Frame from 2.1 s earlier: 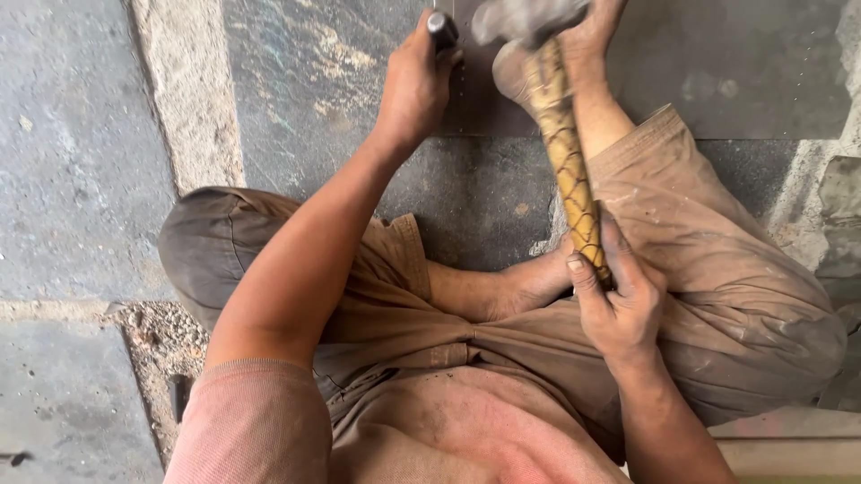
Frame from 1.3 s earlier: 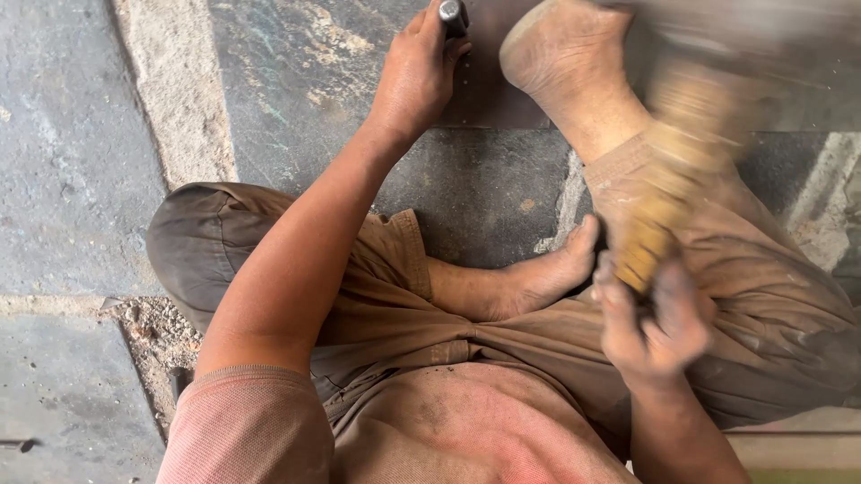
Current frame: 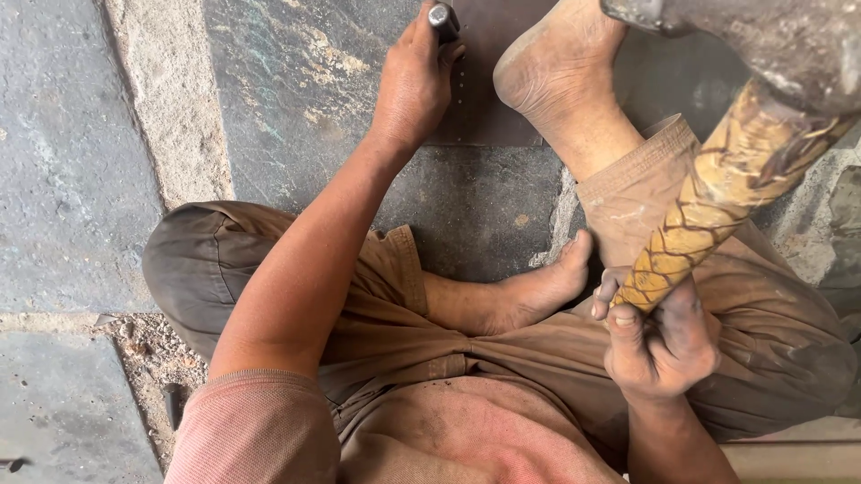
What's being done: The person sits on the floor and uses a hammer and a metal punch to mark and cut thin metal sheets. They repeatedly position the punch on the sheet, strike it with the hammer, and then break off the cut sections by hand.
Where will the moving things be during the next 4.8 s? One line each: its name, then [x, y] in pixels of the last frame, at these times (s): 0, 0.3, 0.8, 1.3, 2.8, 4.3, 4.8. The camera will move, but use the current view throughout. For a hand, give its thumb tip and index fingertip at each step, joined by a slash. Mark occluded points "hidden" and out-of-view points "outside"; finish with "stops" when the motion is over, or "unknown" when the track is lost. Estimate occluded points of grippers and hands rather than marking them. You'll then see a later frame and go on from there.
hammer with yellow patterned handle: [727, 181] [544, 130] [610, 127] [728, 156] [710, 145] [723, 32] [522, 268]
steel punch: [444, 24] [469, 33] [439, 4] [453, 17] outside outside outside
left hand: [452, 44]/outside [463, 47]/[461, 2] [455, 21]/[441, 8] [457, 36]/outside [452, 21]/outside outside outside
right hand: [617, 296]/[628, 265] [566, 238]/[599, 194] [595, 265]/[623, 215] [629, 267]/[642, 241] [608, 269]/[623, 234] [633, 201]/[654, 169] [542, 342]/[556, 295]

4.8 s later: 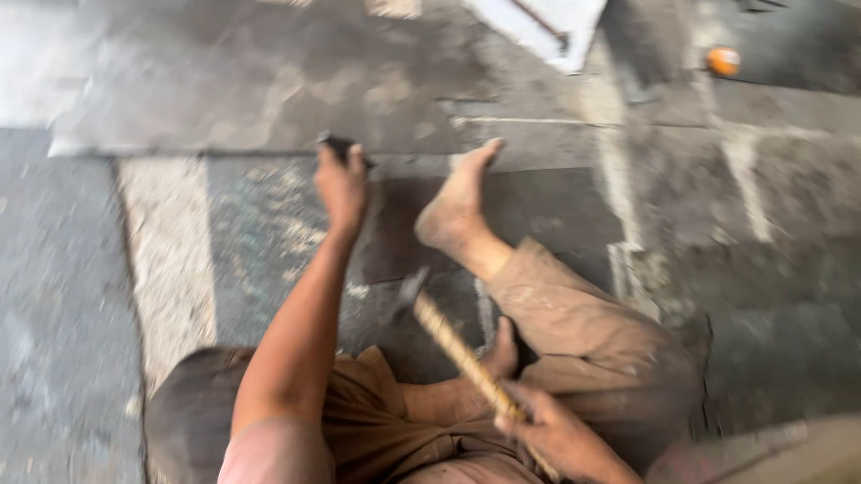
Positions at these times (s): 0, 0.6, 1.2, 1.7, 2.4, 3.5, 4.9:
hammer with yellow patterned handle: [460, 356] [472, 382] [478, 381] [497, 413] stops
steel punch: [342, 149] [347, 166] [332, 179] [322, 169] hidden [383, 242] [354, 219]
long grey metal sheet with stepped ends: [518, 215] [518, 215] [518, 215] [518, 215] [512, 208] [540, 214] [532, 231]
small dark reddish metal plate: [397, 229] [397, 229] [397, 229] [397, 229] [564, 299] hidden hidden
left hand: [356, 145]/[335, 141] [376, 150]/[367, 176] [351, 170]/[352, 181] [352, 159]/[337, 174] [373, 237]/[348, 233] [403, 245]/[388, 260] [361, 219]/[366, 211]
right hand: [495, 420]/[492, 381] [481, 428]/[489, 382] [503, 396]/[513, 352] [410, 280]/[419, 230] [526, 308]/[542, 302] [521, 240]/[546, 208] [658, 252]/[597, 229]

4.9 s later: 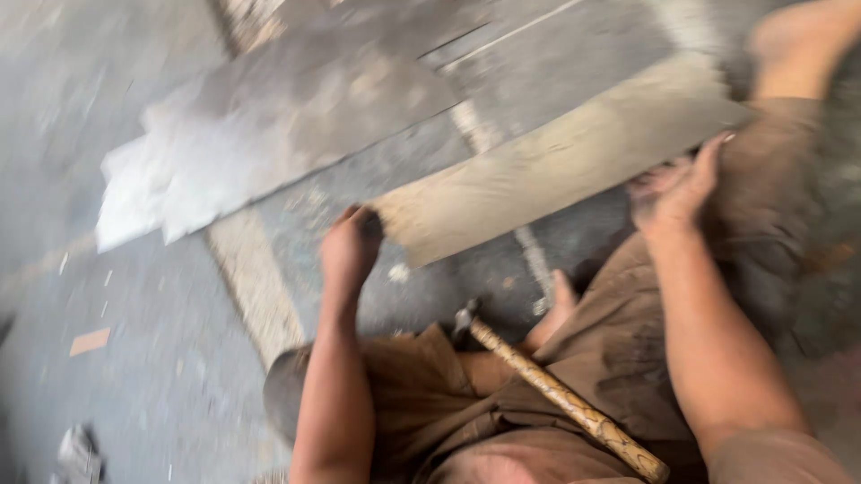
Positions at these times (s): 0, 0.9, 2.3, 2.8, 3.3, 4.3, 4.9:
hammer with yellow patterned handle: [554, 391] [544, 390] [440, 186] [453, 187] [457, 198] [472, 213] [478, 225]
steel punch: [369, 225] [371, 216] [427, 240] [425, 239] [422, 237] stops
long grey metal sheet with stepped ends: [552, 168] [521, 151] [530, 150] stops
left hand: [375, 222]/[377, 213] [392, 211]/[379, 211] [437, 247]/[400, 206] [438, 248]/[398, 204] [435, 247]/[395, 204] stops
right hand: [733, 132]/[654, 128] [515, 371]/[497, 309] [487, 228]/[493, 190] [495, 232]/[506, 196] [505, 236]/[508, 204] [520, 251]/[525, 219] [527, 262]/[530, 229]

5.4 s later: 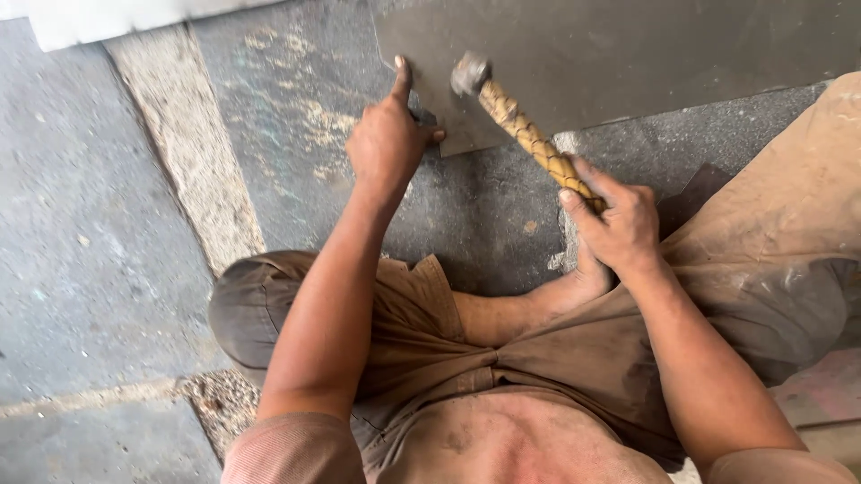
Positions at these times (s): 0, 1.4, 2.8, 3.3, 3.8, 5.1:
hammer with yellow patterned handle: [533, 141] [558, 183] [551, 148] [784, 142] [554, 109] [548, 86]
steel punch: [424, 118] [425, 112] [423, 61] [428, 58] [459, 64] [460, 55]
left hand: [441, 136]/[402, 60] [441, 134]/[401, 55] [435, 68]/[422, 54] [439, 67]/[425, 55] [460, 77]/[449, 58] [460, 65]/[451, 38]
right hand: [563, 193]/[580, 158] [589, 214]/[598, 182] [569, 184]/[591, 174] [737, 212]/[710, 176] [584, 160]/[596, 143] [576, 140]/[600, 124]

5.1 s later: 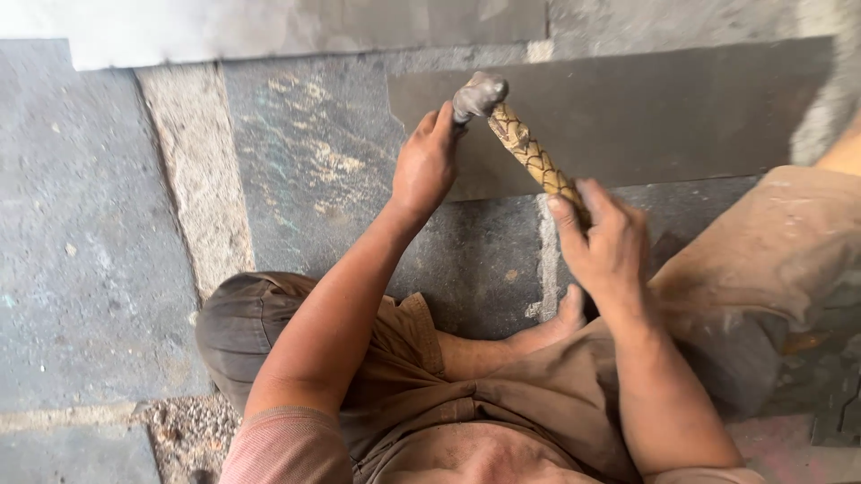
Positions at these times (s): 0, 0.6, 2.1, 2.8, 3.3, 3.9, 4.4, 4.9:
hammer with yellow patterned handle: [531, 156] [564, 287] [586, 245] [535, 172] [532, 173] [539, 194] [538, 205] [540, 217]
steel punch: [457, 121] [406, 122] [400, 173] [489, 230] [496, 231] [490, 229] stops
long grey metal sheet with stepped ends: [612, 118] [611, 120] [321, 161] [324, 154] stops
left hand: [457, 129]/[451, 107] [436, 119]/[407, 146] [417, 175]/[404, 174] [495, 251]/[495, 224] [500, 256]/[498, 246] [498, 252]/[498, 240] [496, 253]/[492, 245] [497, 250]/[492, 245]
right hand: [553, 202]/[573, 191] [594, 223]/[611, 212] [532, 241]/[558, 219] [529, 195]/[551, 153] [532, 197]/[547, 162] [532, 205]/[548, 173] [531, 215]/[544, 183] [534, 228]/[546, 194]

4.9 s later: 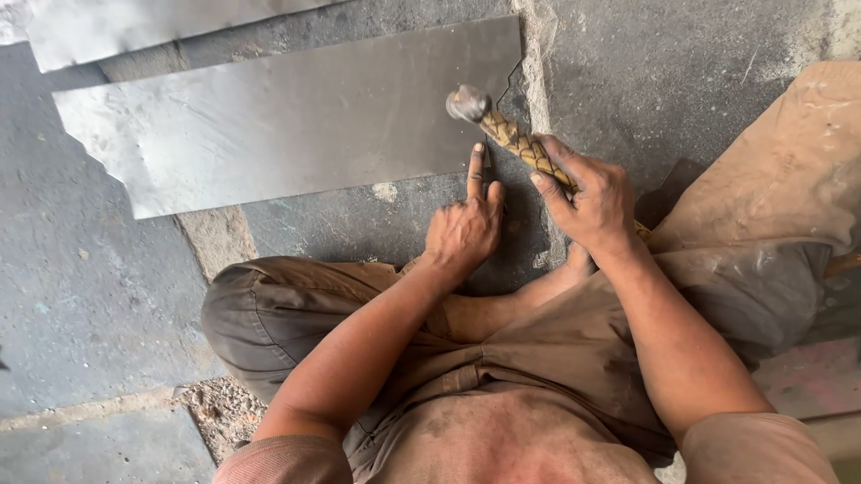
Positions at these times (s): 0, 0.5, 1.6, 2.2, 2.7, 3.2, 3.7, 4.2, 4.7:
hammer with yellow patterned handle: [538, 159] [545, 159] [546, 174] [536, 117] [540, 119] [551, 109] [737, 179] [767, 240] [574, 121]
steel punch: [487, 175] [488, 197] [494, 195] [490, 182] [412, 84] [432, 90] [431, 88] [453, 90] [424, 70]
left hand: [498, 201]/[493, 197] [499, 206]/[495, 198] [503, 208]/[497, 191] [504, 188]/[479, 175] [433, 89]/[417, 74] [448, 97]/[432, 88] [448, 95]/[431, 88] [463, 102]/[446, 77] [444, 80]/[429, 71]
right hand: [533, 172]/[543, 133] [539, 174]/[550, 137] [542, 191]/[547, 159] [521, 128]/[536, 95] [531, 135]/[547, 99] [554, 138]/[564, 117] [723, 226]/[692, 168] [776, 279]/[720, 196] [584, 149]/[593, 136]

